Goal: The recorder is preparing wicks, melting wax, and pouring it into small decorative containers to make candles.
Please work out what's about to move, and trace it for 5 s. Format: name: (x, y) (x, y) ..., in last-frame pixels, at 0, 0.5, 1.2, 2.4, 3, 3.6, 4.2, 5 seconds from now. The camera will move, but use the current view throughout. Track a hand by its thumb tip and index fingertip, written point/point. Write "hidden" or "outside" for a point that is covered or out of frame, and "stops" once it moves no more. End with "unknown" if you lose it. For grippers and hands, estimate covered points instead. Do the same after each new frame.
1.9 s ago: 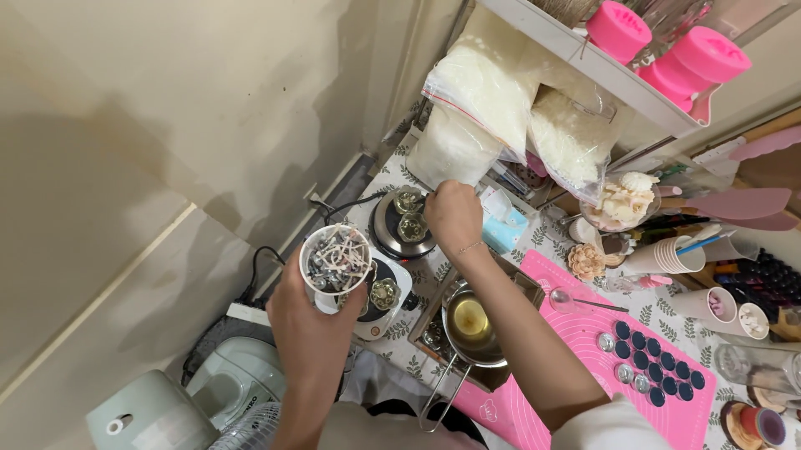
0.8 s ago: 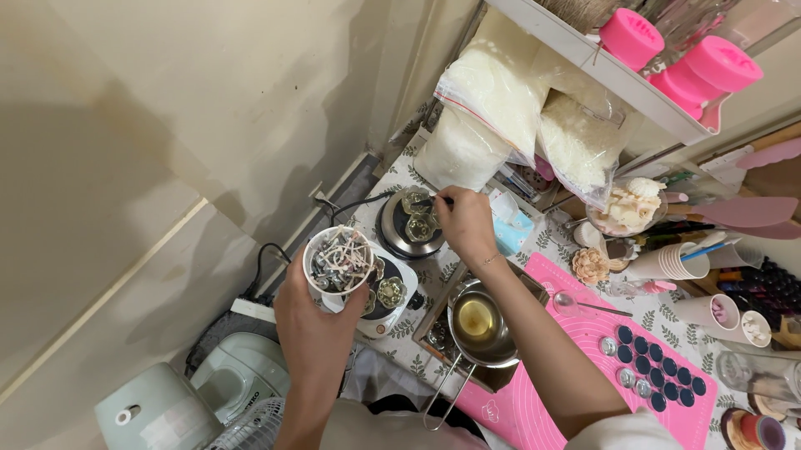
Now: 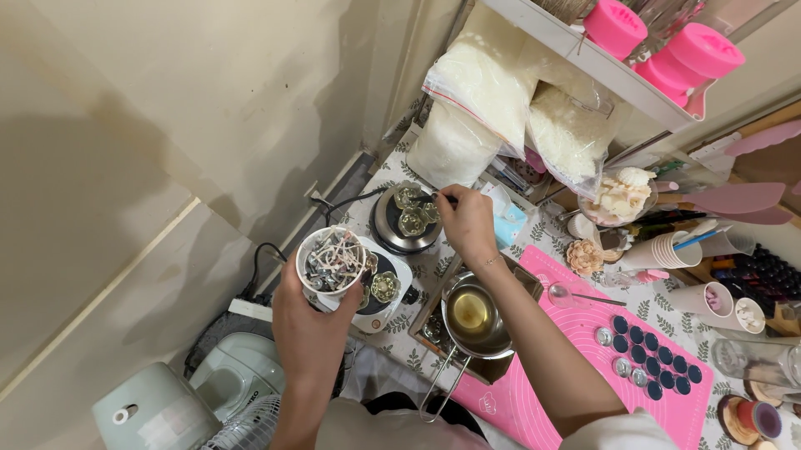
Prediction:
paper cup of used wicks: (332, 264) (330, 263) (329, 265) (326, 262) (376, 263) (577, 388) (540, 360) (571, 370)
black tweezers: (432, 198) (428, 203) (433, 196) (429, 196) (490, 221) (594, 392) (563, 361) (561, 372)
left hand: (359, 284)/(311, 249) (358, 285)/(303, 249) (356, 285)/(304, 250) (353, 283)/(307, 248) (403, 290)/(369, 247) (595, 419)/(573, 364) (543, 389)/(519, 331) (469, 221)/(483, 199)
right hand: (439, 197)/(441, 195) (433, 201)/(435, 198) (438, 197)/(440, 196) (432, 197)/(433, 196) (511, 242)/(501, 236) (603, 420)/(594, 406) (574, 386)/(566, 374) (574, 393)/(565, 382)

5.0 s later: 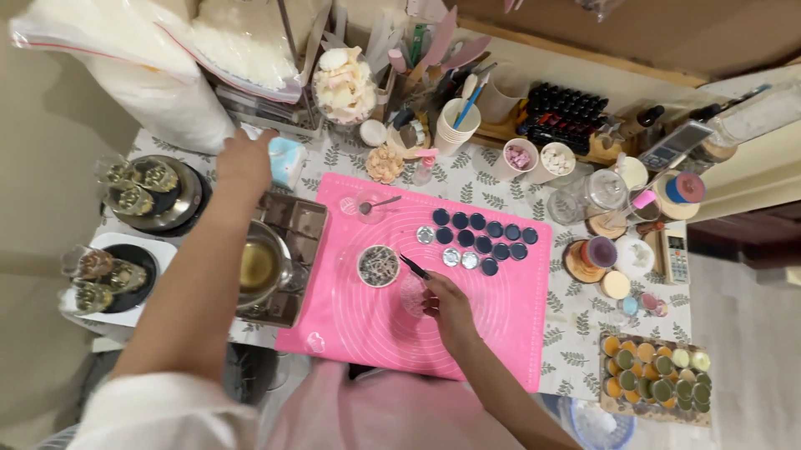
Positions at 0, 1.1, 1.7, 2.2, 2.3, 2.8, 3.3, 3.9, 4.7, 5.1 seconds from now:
black tweezers: (416, 267) (420, 267) (429, 269) (391, 273) (385, 278) (383, 300) (382, 324) (379, 301) (398, 277) (374, 314)
white tissue: hidden (260, 132) (212, 96) (352, 267) (358, 264) (378, 277) (333, 293) (363, 301) (385, 279) (326, 293)
left hand: (257, 163)/(266, 133) (234, 130)/(226, 122) (183, 90)/(174, 88) (299, 252)/(329, 242) (313, 256)/(338, 246) (370, 291)/(370, 263) (321, 292)/(328, 285) (355, 308)/(364, 294) (358, 286)/(370, 276) (310, 296)/(314, 282)
right hand: (430, 282)/(424, 275) (432, 286)/(427, 278) (440, 287)/(434, 278) (412, 291)/(402, 276) (407, 294)/(399, 278) (408, 310)/(392, 301) (408, 332)/(404, 321) (402, 323)/(390, 300) (425, 303)/(418, 318) (396, 319)/(386, 337)

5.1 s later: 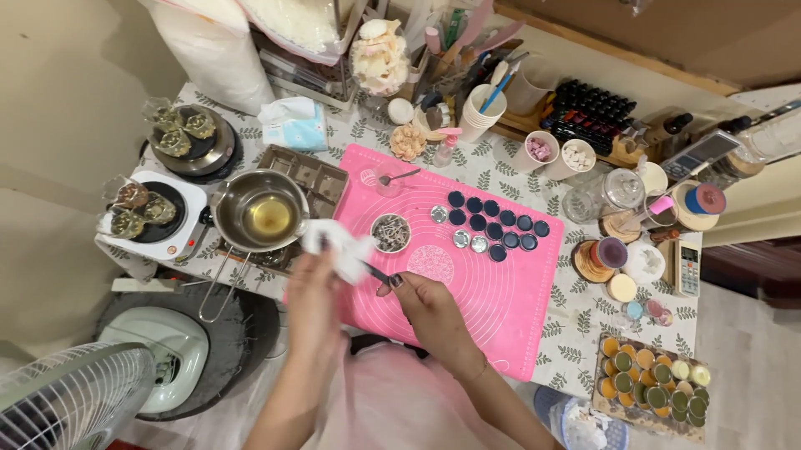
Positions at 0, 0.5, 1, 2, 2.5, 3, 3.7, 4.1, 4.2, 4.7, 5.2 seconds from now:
black tweezers: (379, 274) (341, 213) (333, 181) (218, 129) (215, 133) (216, 135) (281, 224) (325, 225) (326, 223) (325, 216) (324, 229)
white tissue: (338, 247) (153, 297) (75, 295) (53, 291) (55, 285) (65, 284) (125, 281) (137, 282) (140, 283) (161, 290) (159, 284)
small flower-shaped glass holder: (198, 124) (198, 124) (198, 124) (198, 124) (199, 124) (199, 127) (247, 216) (291, 217) (294, 215) (294, 206) (291, 222)
left hand: (323, 246)/(328, 236) (128, 291)/(130, 265) (22, 250)/(24, 223) (84, 254)/(103, 260) (85, 252)/(104, 259) (96, 252)/(112, 257) (156, 256)/(164, 253) (167, 259)/(174, 254) (169, 260)/(174, 255) (188, 269)/(194, 266) (186, 264)/(192, 259)
right hand: (400, 281)/(388, 296) (346, 229)/(352, 226) (339, 203)/(342, 195) (233, 139)/(232, 128) (241, 139)/(229, 131) (240, 142)/(230, 137) (295, 225)/(290, 216) (336, 234)/(329, 231) (336, 233)/(330, 231) (337, 228)/(330, 224) (336, 240)/(328, 238)

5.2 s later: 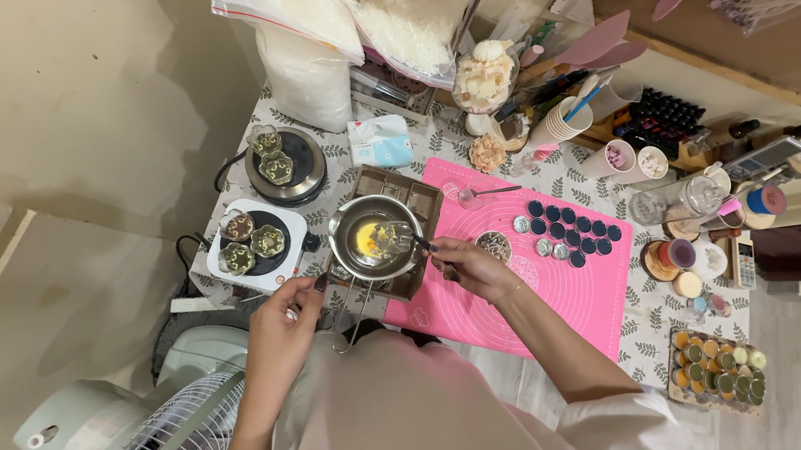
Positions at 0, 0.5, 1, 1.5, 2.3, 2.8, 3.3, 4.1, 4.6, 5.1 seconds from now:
black tweezers: (423, 243) (451, 214) hidden hidden hidden (376, 245) (413, 243) (411, 241) (422, 188) (388, 176)
white tissue: (292, 314) (289, 314) hidden hidden (252, 314) (263, 312) (273, 310) hidden hidden hidden
small flower-shaped glass holder: (393, 238) (429, 202) (423, 198) (423, 198) (423, 198) (423, 198) (423, 198) (423, 198) (423, 198) hidden
small flower-shaped glass holder: (277, 167) (277, 167) (277, 167) (277, 167) (285, 163) (356, 240) (379, 241) (386, 240) (402, 184) (400, 185)
left hand: (318, 292)/(315, 285) (317, 288)/(313, 285) (296, 291)/(291, 278) (279, 290)/(274, 278) (272, 291)/(274, 280) (283, 280)/(282, 275) (299, 287)/(296, 277) (374, 317)/(354, 312) (364, 323)/(347, 332) (373, 324)/(347, 318)
right hand: (436, 254)/(427, 252) (465, 221)/(462, 215) (442, 190)/(438, 182) (326, 171)/(311, 161) (324, 183)/(311, 174) (398, 247)/(388, 236) (426, 249)/(418, 248) (429, 247)/(422, 239) (442, 196)/(436, 184) (431, 197)/(423, 186)

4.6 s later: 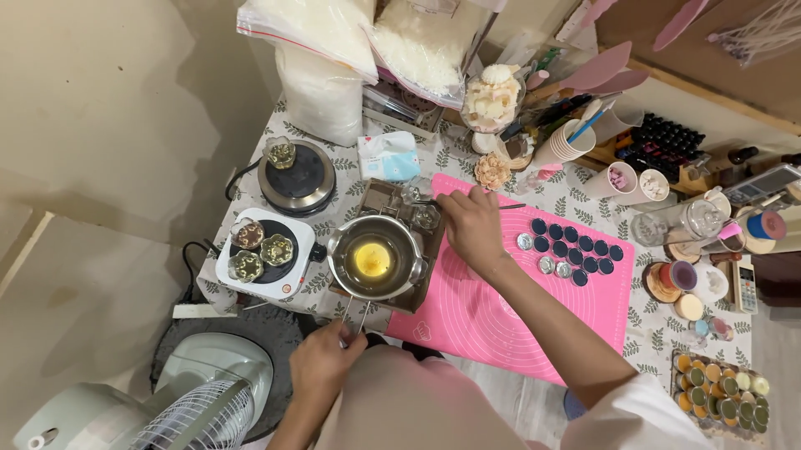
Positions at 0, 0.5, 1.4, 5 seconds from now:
black tweezers: (425, 202) (393, 190) (324, 162) hidden
left hand: (363, 335)/(346, 343) (373, 335)/(347, 329) (319, 338)/(303, 325) unknown
right hand: (446, 211)/(440, 200) (434, 212)/(426, 200) (326, 168)/(324, 156) (320, 262)/(299, 256)

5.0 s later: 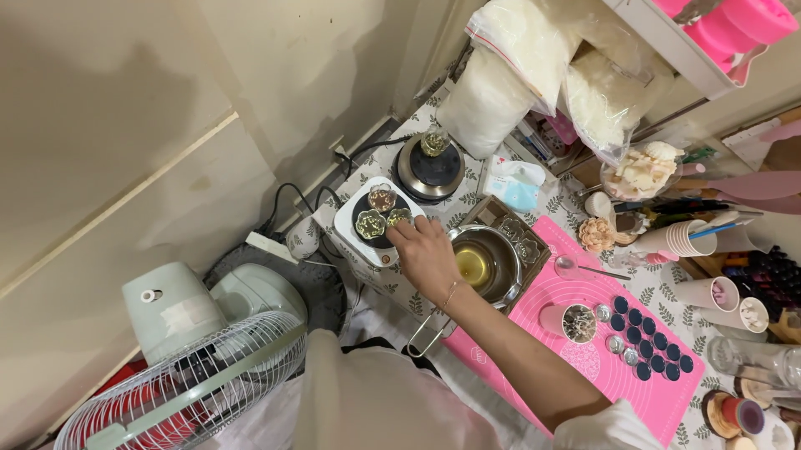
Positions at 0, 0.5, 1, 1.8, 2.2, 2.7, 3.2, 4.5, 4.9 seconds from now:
black tweezers: hidden hidden hidden (491, 285) (495, 277) (495, 275) (499, 278) (517, 228) (499, 222)
white tissue: hidden hidden (416, 394) (394, 357) (390, 353) (393, 350) (397, 343) (383, 340) (367, 339)
small flower-shaped glass holder: (370, 224) (370, 224) (363, 229) (475, 277) (476, 268) (477, 263) (479, 266) (499, 220) (500, 217)
right hand: (407, 249)/(393, 236) (404, 254)/(387, 237) (400, 260)/(380, 242) (506, 294)/(503, 281) (508, 287)/(499, 280) (504, 286)/(497, 279) (509, 288)/(500, 280) (527, 239)/(520, 234) (512, 229)/(509, 223)

